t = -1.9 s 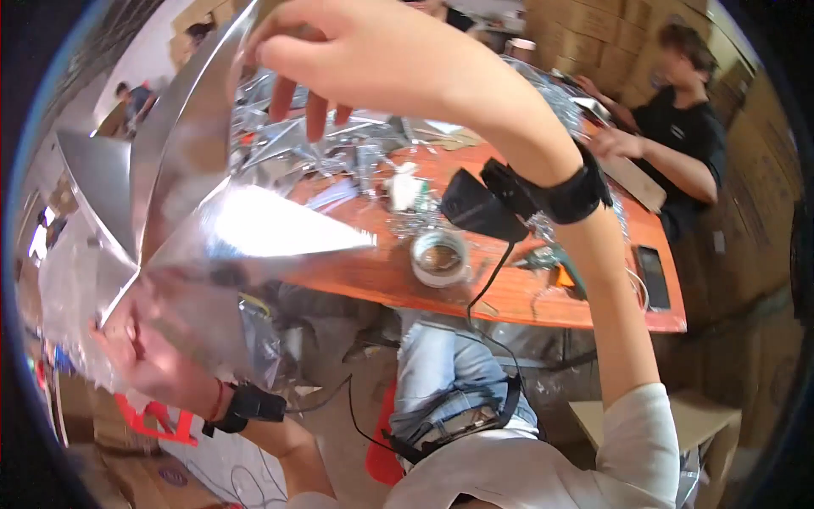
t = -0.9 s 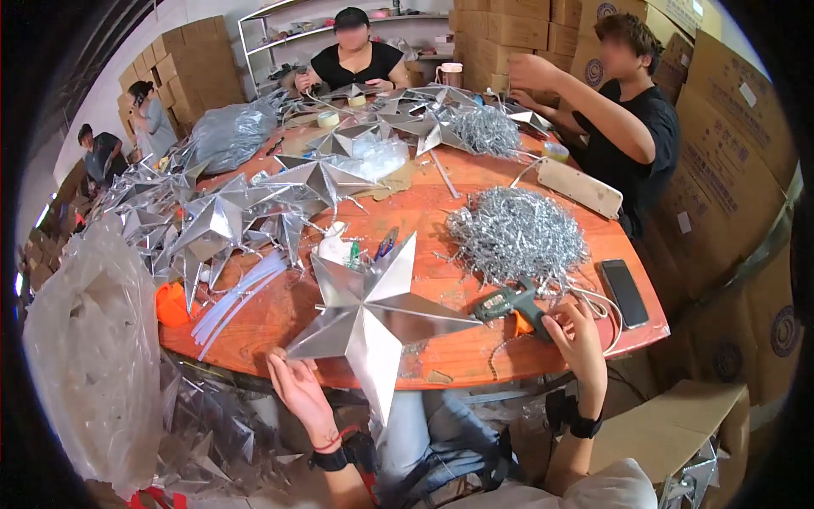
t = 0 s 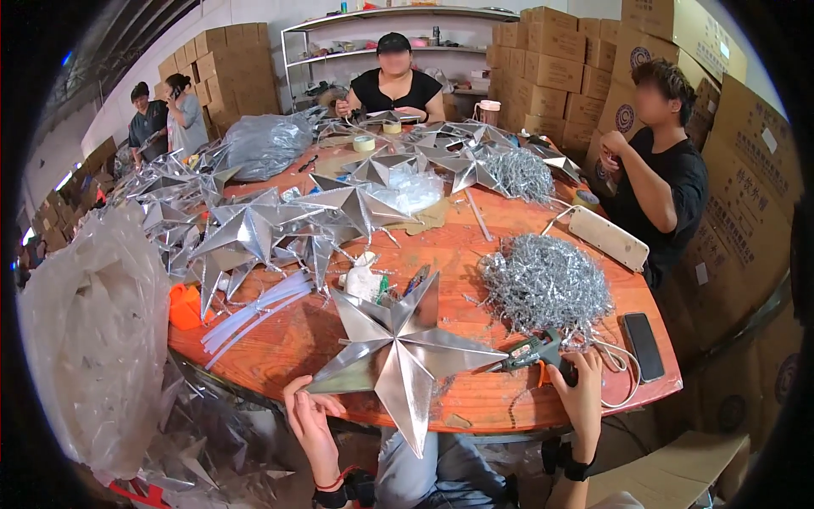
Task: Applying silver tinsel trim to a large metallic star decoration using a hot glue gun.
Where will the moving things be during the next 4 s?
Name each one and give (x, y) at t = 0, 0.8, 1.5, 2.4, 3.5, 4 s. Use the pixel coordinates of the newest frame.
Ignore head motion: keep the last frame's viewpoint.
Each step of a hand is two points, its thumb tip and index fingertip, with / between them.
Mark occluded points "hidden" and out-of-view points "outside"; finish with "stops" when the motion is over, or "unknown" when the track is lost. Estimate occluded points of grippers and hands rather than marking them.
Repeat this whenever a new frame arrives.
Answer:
left hand: (296, 393)/(308, 379) (309, 396)/(307, 376) (309, 395)/(306, 375) (308, 396)/(306, 377) (273, 433)/(222, 406) (260, 454)/(247, 410)

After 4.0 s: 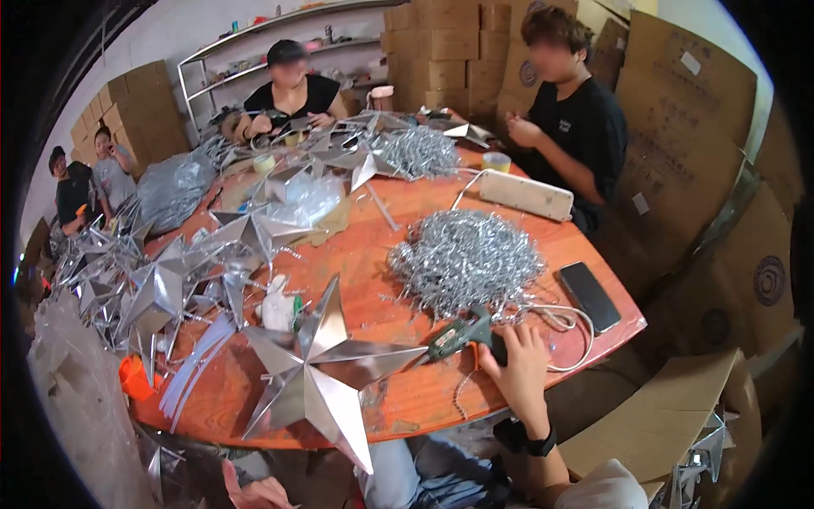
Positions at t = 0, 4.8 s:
left hand: (235, 500)/(208, 462) (108, 434)/(68, 414)

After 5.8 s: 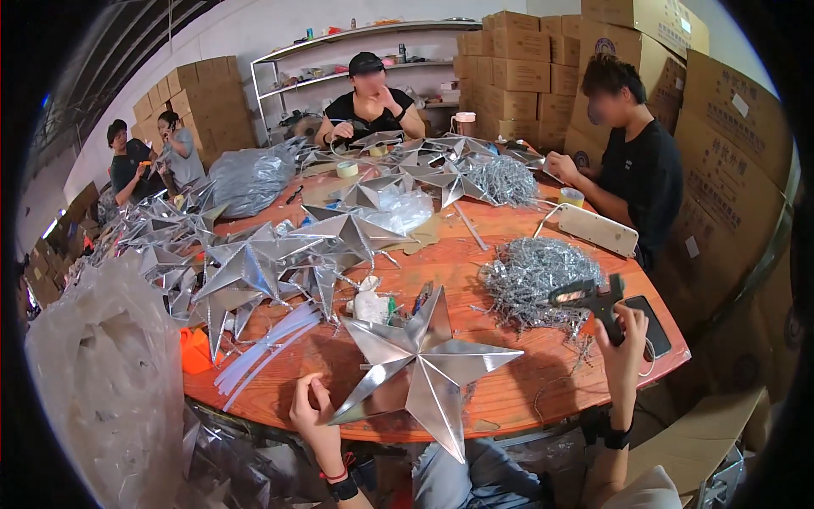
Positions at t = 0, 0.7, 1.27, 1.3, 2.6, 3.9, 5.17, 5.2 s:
dark green hot glue gun with orange trigger: (593, 300) (579, 290) (535, 324) (536, 326) (534, 356) (512, 348) (525, 366) (525, 367)
left hand: (316, 383)/(319, 380) (348, 412)/(353, 412) (300, 366)/(307, 362) (293, 367)/(301, 362) (376, 374)/(369, 374) (304, 376)/(313, 382) stops
right hand: (599, 325)/(615, 310) (578, 330)/(588, 307) (539, 362)/(535, 342) (536, 364)/(532, 344) (534, 385)/(540, 352) (516, 375)/(520, 351) (530, 393)/(534, 368) (530, 394)/(535, 369)

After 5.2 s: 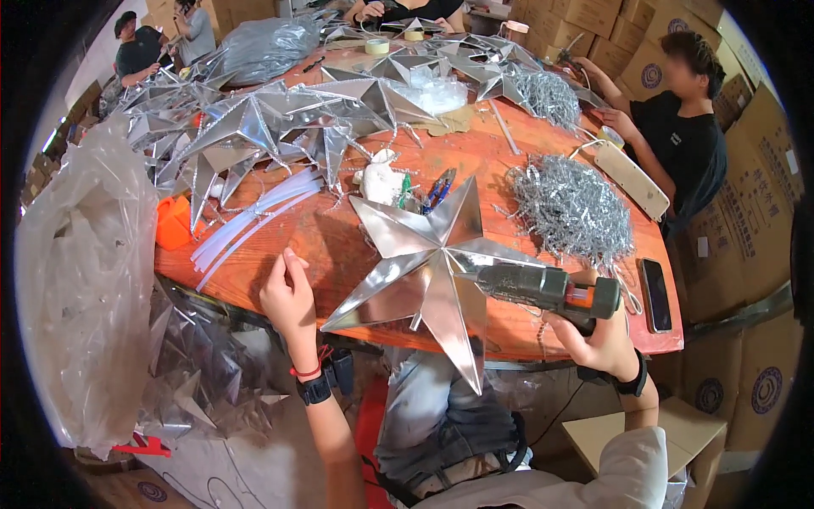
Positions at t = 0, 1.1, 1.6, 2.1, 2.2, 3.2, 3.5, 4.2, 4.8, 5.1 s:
dark green hot glue gun with orange trigger: (547, 289) (562, 340) (567, 366) (572, 379) (570, 382) (583, 277) stops
silver tinsel strand: hidden hidden hidden hidden hidden hidden hidden (654, 119) (673, 86) (739, 132)
left hand: (289, 250)/(299, 261) (285, 248)/(296, 262) (281, 248)/(293, 260) (281, 247)/(292, 259) (280, 247)/(291, 258) (279, 250)/(287, 260) (275, 248)/(285, 258) (278, 251)/(286, 259) (282, 247)/(290, 256) (271, 250)/(278, 257)
right hand: (548, 323)/(561, 295) (562, 372)/(573, 334) (567, 396)/(580, 350) (572, 406)/(584, 363) (572, 410)/(581, 367) (597, 269)/(597, 269) (615, 202)/(610, 191) (666, 99)/(665, 94) (721, 40)/(716, 34) unknown

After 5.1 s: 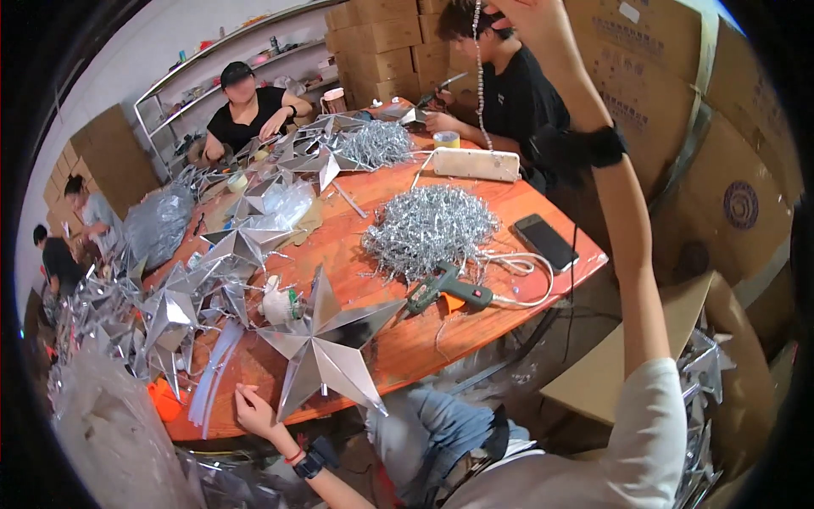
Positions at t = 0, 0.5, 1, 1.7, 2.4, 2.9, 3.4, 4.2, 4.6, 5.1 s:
silver tinsel strand: (481, 76) (458, 241) (408, 462) (396, 466) (392, 471) (376, 474) (354, 401) (371, 396) stops
left hand: (233, 396)/(243, 398) outside (435, 464)/(428, 456) (407, 461)/(411, 459) (414, 468)/(407, 466) (404, 472)/(399, 472) (410, 473)/(410, 477) (466, 467)/(462, 452) stops
right hand: (466, 4)/outside (485, 435)/(464, 433) (409, 451)/(396, 450) (409, 464)/(388, 461) (412, 473)/(387, 468) (396, 474)/(375, 465) (340, 333)/(327, 323) (330, 339)/(323, 330) stops

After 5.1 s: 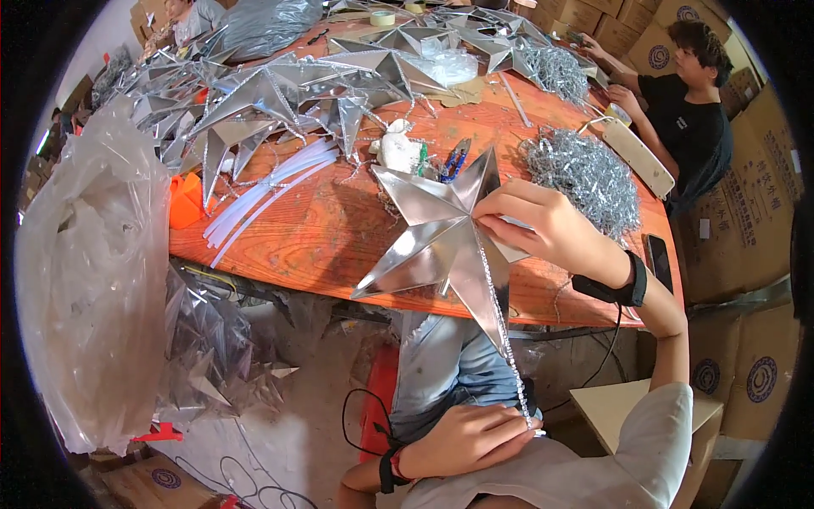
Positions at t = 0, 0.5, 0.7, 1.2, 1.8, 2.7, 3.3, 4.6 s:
silver tinsel strand: (501, 324) (508, 320) (511, 319) (506, 319) (505, 313) (424, 284) stops
left hand: (526, 438)/(531, 422) (520, 442)/(530, 427) (510, 435)/(520, 425) (505, 432)/(514, 423) (497, 425)/(503, 417) (354, 363)/(354, 356) (386, 420)/(383, 392) (481, 413)/(474, 410)
right hand: (493, 229)/(486, 214) (490, 237)/(483, 216) (492, 236)/(488, 216) (491, 237)/(491, 222) (493, 235)/(491, 220) (557, 263)/(552, 232) (539, 427)/(538, 413) (510, 425)/(517, 404)

